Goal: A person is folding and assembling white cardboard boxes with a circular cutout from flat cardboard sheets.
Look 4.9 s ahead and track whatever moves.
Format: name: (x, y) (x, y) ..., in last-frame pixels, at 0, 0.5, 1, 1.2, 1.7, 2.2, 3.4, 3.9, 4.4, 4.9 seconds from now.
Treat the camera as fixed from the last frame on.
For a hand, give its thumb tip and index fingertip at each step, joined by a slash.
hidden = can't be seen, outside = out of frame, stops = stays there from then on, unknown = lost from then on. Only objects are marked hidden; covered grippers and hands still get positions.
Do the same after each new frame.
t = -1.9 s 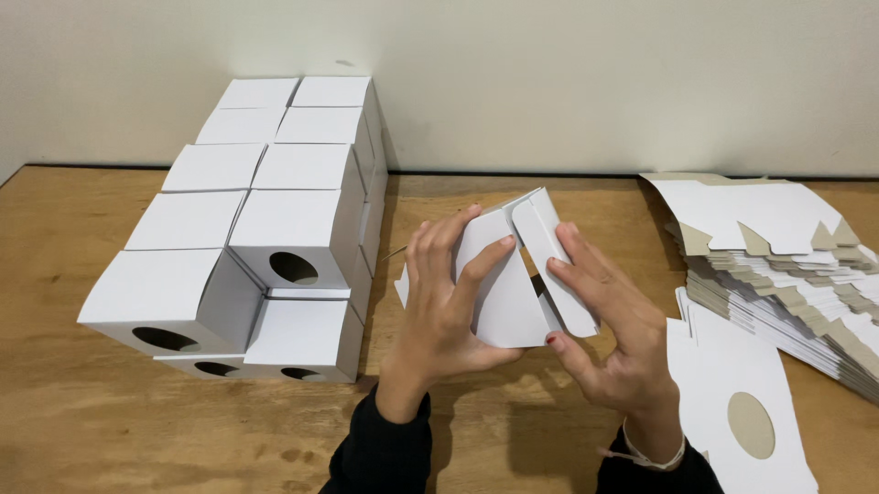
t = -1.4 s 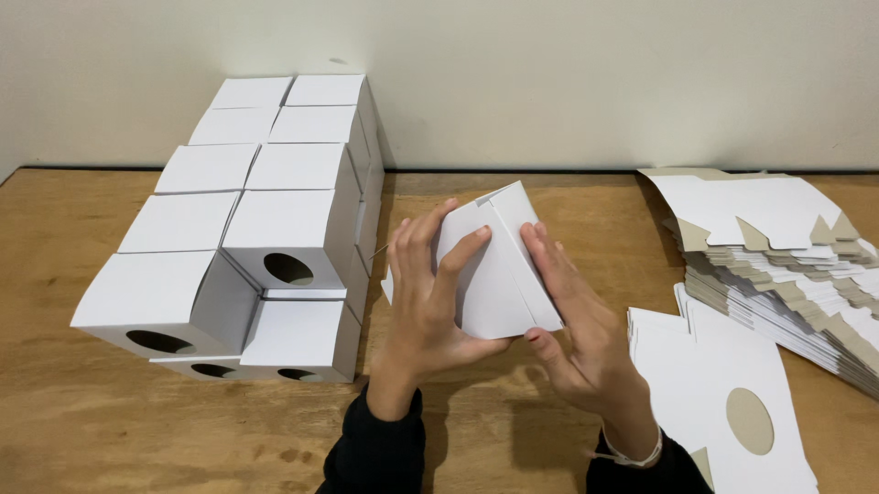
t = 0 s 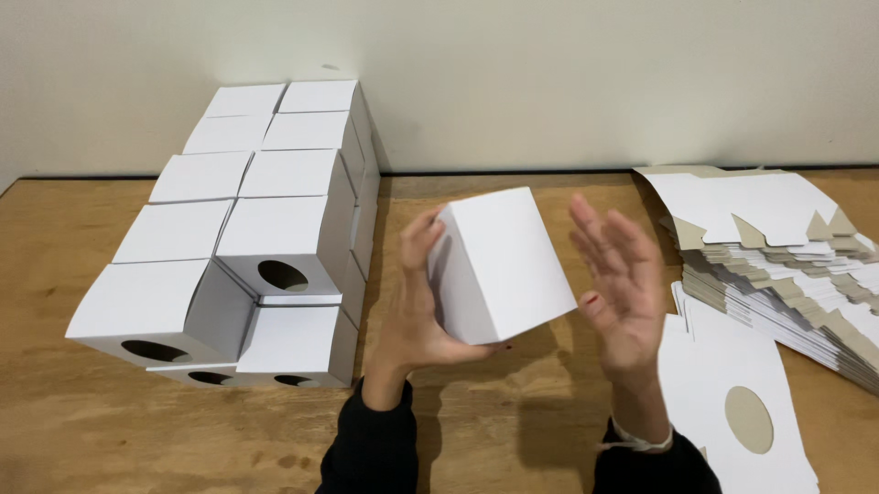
white cardboard box with circular cutout: (497, 269) (501, 345) (498, 339) (502, 344) (492, 341) (498, 346) (492, 343) (502, 291) (502, 273) (533, 287)
left hand: (504, 350)/(440, 235) (441, 306)/(496, 293) (445, 303)/(487, 292) (459, 308)/(501, 302) (454, 299)/(492, 297) (468, 302)/(506, 296) (409, 306)/(507, 252) (437, 259)/(481, 248) (455, 238)/(497, 248) (511, 378)/(464, 215)
right hand: (588, 300)/(612, 227) (560, 332)/(541, 298) (519, 336)/(506, 311) (530, 336)/(513, 303) (502, 334)/(495, 310) (500, 334)/(499, 327) (557, 313)/(533, 302) (546, 310)/(561, 241) (534, 316)/(535, 254) (597, 275)/(574, 232)

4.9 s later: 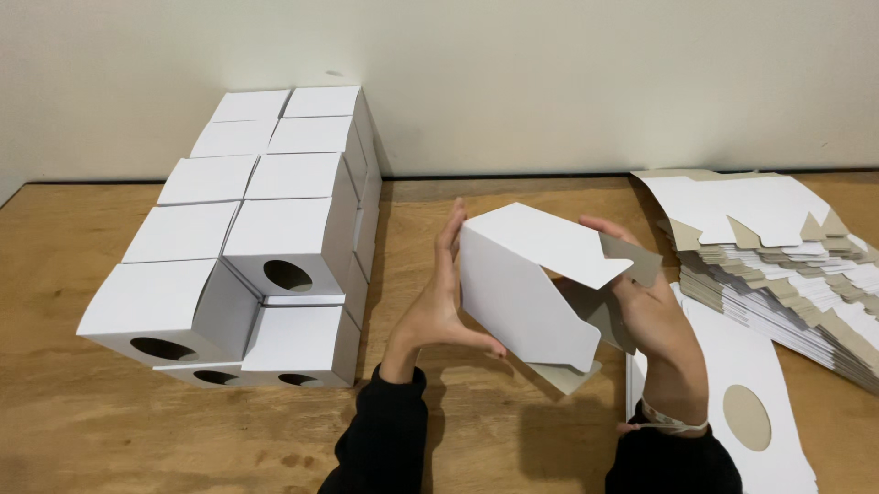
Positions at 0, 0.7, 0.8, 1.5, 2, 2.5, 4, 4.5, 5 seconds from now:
white cardboard box with circular cutout: (533, 281) (520, 290) (524, 297) (534, 308) (531, 313) (531, 312) (528, 325) (525, 320) (522, 277)
left hand: (511, 369)/(466, 212) (498, 358)/(474, 225) (500, 363)/(485, 233) (498, 381)/(506, 247) (496, 385)/(508, 253) (495, 385)/(505, 250) (488, 400)/(508, 267) (488, 394)/(504, 259) (518, 341)/(477, 228)
right hand: (594, 269)/(572, 228) (609, 292)/(612, 280) (590, 278)/(592, 266) (563, 275)/(554, 271) (573, 279)/(569, 273) (579, 285)/(576, 282) (541, 314)/(544, 307) (546, 319)/(535, 260) (571, 349)/(587, 274)

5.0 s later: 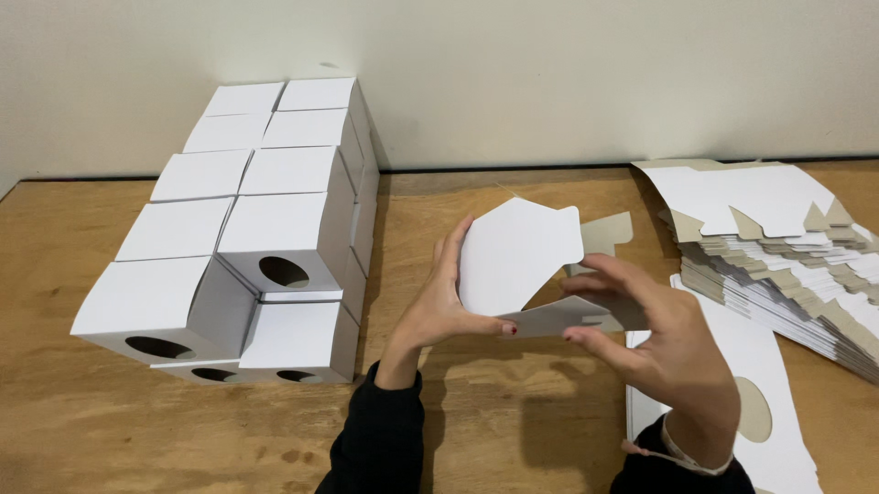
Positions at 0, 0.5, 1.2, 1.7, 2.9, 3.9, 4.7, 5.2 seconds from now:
white cardboard box with circular cutout: (519, 272) (529, 273) (474, 244) (470, 233) (478, 264) (481, 265) (492, 257) (502, 256)
left hand: (515, 337)/(474, 222) (499, 302)/(456, 215) (466, 280)/(413, 222) (471, 289)/(410, 225) (445, 296)/(425, 214) (447, 312)/(432, 214) (472, 317)/(437, 215) (481, 324)/(444, 219)
right hand: (569, 345)/(585, 269) (606, 277)/(621, 264) (556, 316)/(551, 247) (557, 315)/(519, 264) (535, 332)/(520, 298) (533, 314)/(536, 336) (546, 295)/(541, 302) (554, 287)/(550, 311)

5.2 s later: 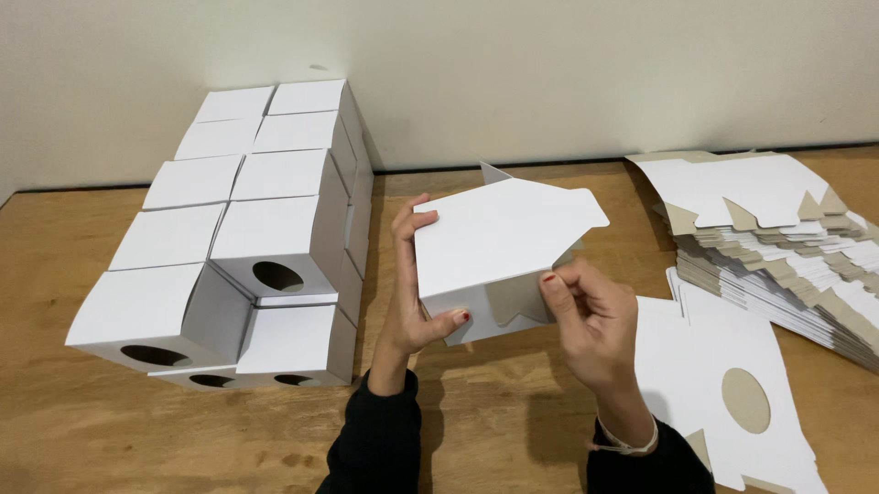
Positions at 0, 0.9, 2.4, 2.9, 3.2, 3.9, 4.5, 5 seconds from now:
white cardboard box with circular cutout: (490, 255) (497, 246) (504, 266) (497, 263) (495, 264) (508, 275) (542, 295) (547, 305)
left hand: (470, 324)/(432, 220) (498, 336)/(435, 235) (507, 358)/(506, 276) (503, 351)/(499, 277) (499, 357)/(494, 276) (499, 368)/(507, 286) (534, 377)/(544, 304) (538, 384)/(553, 311)
right hand: (543, 285)/(540, 309) (583, 273)/(573, 241) (568, 280)/(554, 264) (569, 269)/(572, 308) (561, 278)/(572, 316) (569, 262)/(565, 288) (595, 238)/(586, 276) (586, 238)/(591, 269)

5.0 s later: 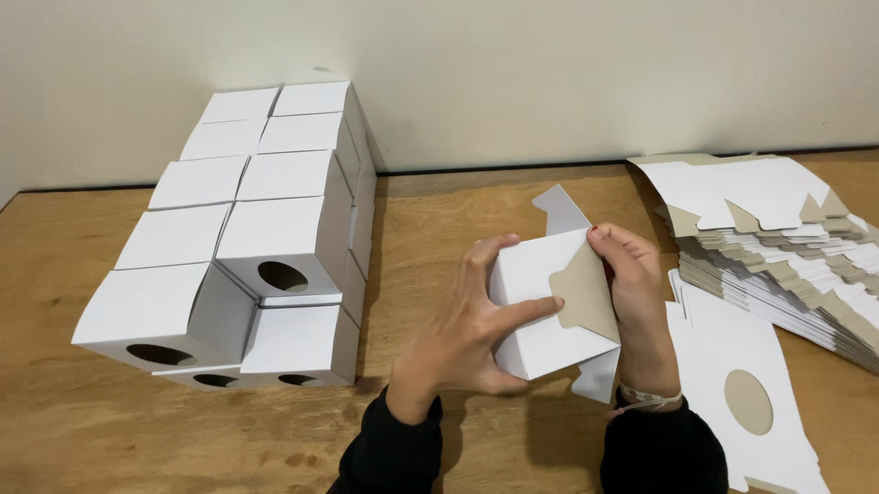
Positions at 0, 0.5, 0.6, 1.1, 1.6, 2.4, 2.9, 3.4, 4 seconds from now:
white cardboard box with circular cutout: (554, 305) (560, 308) (560, 308) (499, 256) (492, 255) (478, 256) (541, 259) (525, 275) (532, 273)
left hand: (545, 384)/(560, 311) (558, 385)/(568, 312) (560, 385)/(566, 311) (508, 336)/(495, 268) (504, 326)/(490, 272) (465, 326)/(424, 223) (554, 359)/(532, 283) (514, 371)/(487, 233) (526, 356)/(530, 256)
right hand: (592, 238)/(597, 269) (599, 239)/(611, 273) (597, 238)/(609, 274) (575, 263)/(585, 298) (583, 276)/(581, 294) (565, 313)/(560, 298) (577, 290)/(573, 293) (553, 359)/(544, 350) (560, 303)/(532, 265)

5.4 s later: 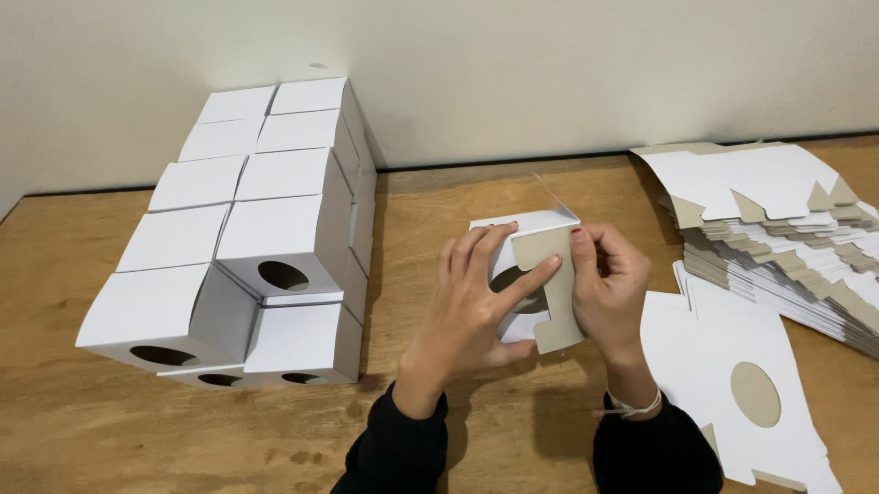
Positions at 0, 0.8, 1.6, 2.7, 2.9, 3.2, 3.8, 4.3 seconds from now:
white cardboard box with circular cutout: (527, 279) (507, 267) (488, 256) (471, 244) (467, 243) (468, 244) (485, 240) (508, 250)
left hand: (526, 351)/(559, 272) (512, 337)/(523, 243) (503, 330)/(498, 232) (493, 313)/(471, 215) (490, 309)/(449, 208) (496, 310)/(392, 201) (497, 306)/(462, 230) (512, 315)/(503, 241)
right hand: (584, 234)/(565, 248) (555, 251)/(545, 278) (540, 266)/(530, 280) (531, 279)/(532, 294) (527, 277)/(526, 293) (507, 310)/(518, 240) (580, 257)/(601, 201) (580, 248)/(612, 207)

